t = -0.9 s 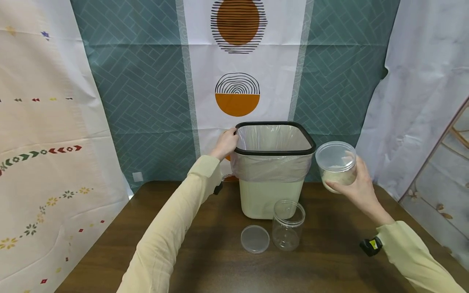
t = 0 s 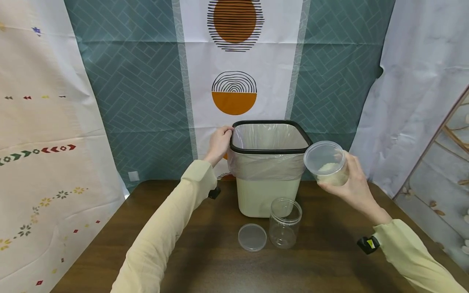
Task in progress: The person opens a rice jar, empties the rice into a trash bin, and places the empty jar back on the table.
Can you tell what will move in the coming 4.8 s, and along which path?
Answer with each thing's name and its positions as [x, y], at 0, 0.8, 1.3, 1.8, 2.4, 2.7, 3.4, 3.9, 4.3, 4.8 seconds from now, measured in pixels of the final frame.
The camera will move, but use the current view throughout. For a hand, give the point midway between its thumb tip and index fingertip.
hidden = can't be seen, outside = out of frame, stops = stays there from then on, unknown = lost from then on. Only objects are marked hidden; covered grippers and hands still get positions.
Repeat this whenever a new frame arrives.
clear plastic jar with rice: [328, 167] [314, 170] [308, 172] [301, 174] [293, 179] stops
clear round screw lid: [324, 157] [307, 162] [300, 164] [292, 167] [284, 170] stops
left hand: [230, 129] [238, 143] [253, 161] [266, 175] [277, 173] [277, 170] [276, 168] [276, 166] [275, 168] [276, 172]
right hand: [329, 168] [313, 171] [307, 173] [299, 176] [291, 181] stops

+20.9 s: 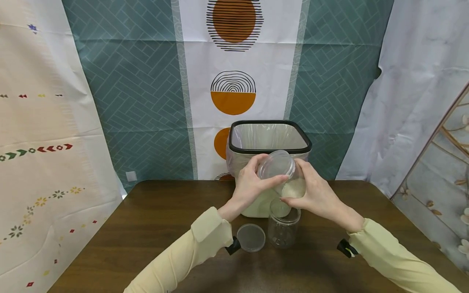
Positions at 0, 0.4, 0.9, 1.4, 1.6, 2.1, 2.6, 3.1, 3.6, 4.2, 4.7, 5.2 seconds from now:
clear plastic jar with rice: [288, 181] [287, 180] [288, 182] [286, 187] [287, 187] [288, 183] [288, 181] [289, 177] [293, 178] [299, 179] [307, 179] [315, 182]
clear round screw lid: [276, 167] [275, 166] [277, 168] [275, 174] [276, 174] [277, 169] [277, 167] [274, 165] [267, 168] [249, 180] [236, 189] [229, 203]
left hand: [274, 166] [273, 165] [273, 169] [270, 170] [271, 170] [273, 167] [274, 165] [270, 164] [265, 168] [247, 179] [234, 187] [227, 202]
right hand: [285, 180] [284, 179] [284, 181] [282, 187] [283, 186] [285, 183] [285, 180] [287, 178] [292, 179] [300, 180] [308, 181] [315, 183]

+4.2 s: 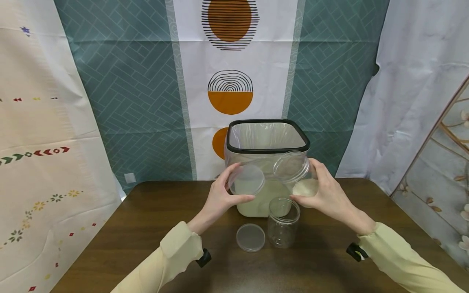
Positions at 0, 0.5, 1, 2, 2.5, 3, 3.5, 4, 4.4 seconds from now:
clear plastic jar with rice: [298, 178] [305, 178] [313, 181] [316, 181] [317, 181] [322, 178] [324, 179] [325, 177] [327, 174]
clear round screw lid: [246, 181] [234, 190] [227, 203] [223, 229] [222, 232] [220, 236] stops
left hand: [244, 180] [232, 188] [225, 202] [221, 227] [219, 233] [217, 239] [217, 239] [221, 223] [222, 205]
right hand: [298, 180] [306, 181] [313, 182] [316, 183] [317, 182] [323, 180] [325, 179] [326, 178] [328, 175]

